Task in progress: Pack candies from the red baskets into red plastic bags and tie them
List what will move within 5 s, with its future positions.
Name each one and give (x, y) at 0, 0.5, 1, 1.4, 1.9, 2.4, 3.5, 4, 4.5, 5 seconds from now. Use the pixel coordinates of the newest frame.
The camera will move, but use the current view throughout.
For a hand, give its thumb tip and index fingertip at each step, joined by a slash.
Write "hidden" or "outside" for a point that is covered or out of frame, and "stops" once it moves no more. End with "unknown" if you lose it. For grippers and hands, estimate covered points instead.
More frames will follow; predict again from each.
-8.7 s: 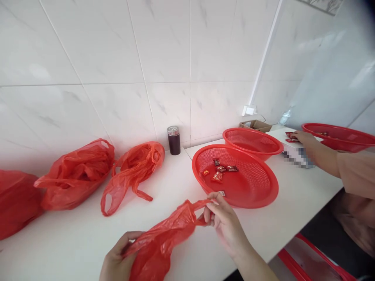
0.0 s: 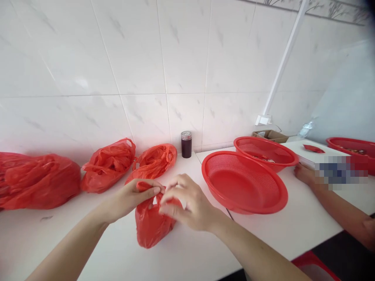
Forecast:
red plastic bag: (154, 219) (165, 226) (156, 227) (159, 219) (163, 215) (158, 223) (140, 230) (148, 224) (146, 223) (149, 221)
left hand: (161, 190)/(164, 196) (157, 198)/(165, 190) (127, 227)/(136, 226) (137, 209)/(140, 216) (146, 206)/(147, 211) (125, 235)/(126, 245) (127, 229)/(136, 221) (136, 220)/(139, 221) (141, 218)/(143, 216) (137, 230)/(135, 212)
right hand: (160, 205)/(162, 202) (163, 197)/(162, 201) (181, 188)/(179, 193) (175, 187)/(174, 191) (178, 188)/(177, 189) (180, 181)/(181, 186) (152, 216)/(152, 213) (162, 206)/(161, 209) (160, 211)/(160, 209) (162, 197)/(161, 195)

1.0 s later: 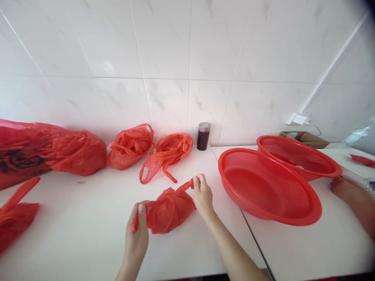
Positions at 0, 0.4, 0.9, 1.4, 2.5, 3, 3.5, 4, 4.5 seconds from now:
red plastic bag: (169, 211) (171, 203) (174, 200) (171, 207) (154, 209) (160, 206) (159, 204) (162, 203) (155, 211)
left hand: (144, 205)/(151, 206) (152, 191)/(155, 197) (160, 189)/(160, 194) (142, 211)/(141, 220) (142, 206)/(151, 201) (150, 200)/(153, 201) (155, 199)/(157, 198) (151, 208)/(150, 193) (127, 227)/(134, 230)
right hand: (195, 178)/(192, 183) (189, 177)/(186, 180) (190, 178)/(190, 179) (194, 172)/(195, 176) (166, 200)/(166, 197) (174, 192)/(174, 194) (172, 196)/(172, 194) (175, 184)/(174, 181) (172, 173)/(173, 173)

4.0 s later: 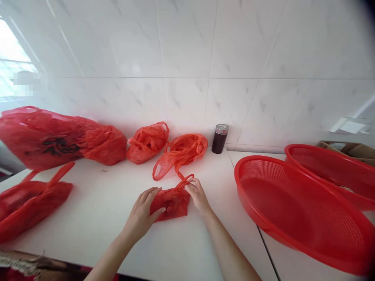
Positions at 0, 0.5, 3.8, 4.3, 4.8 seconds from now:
red plastic bag: (171, 203) (163, 210) hidden hidden hidden
red plastic bag: (170, 162) (170, 162) (170, 162) (170, 162) (174, 169)
left hand: (160, 207)/(161, 191) (137, 221)/(143, 224) (125, 180)/(130, 166) (192, 183)/(192, 178) (180, 150)/(178, 153)
right hand: (186, 186)/(185, 183) (184, 174)/(185, 174) (192, 211)/(186, 202) outside/(365, 229) (225, 241)/(218, 237)

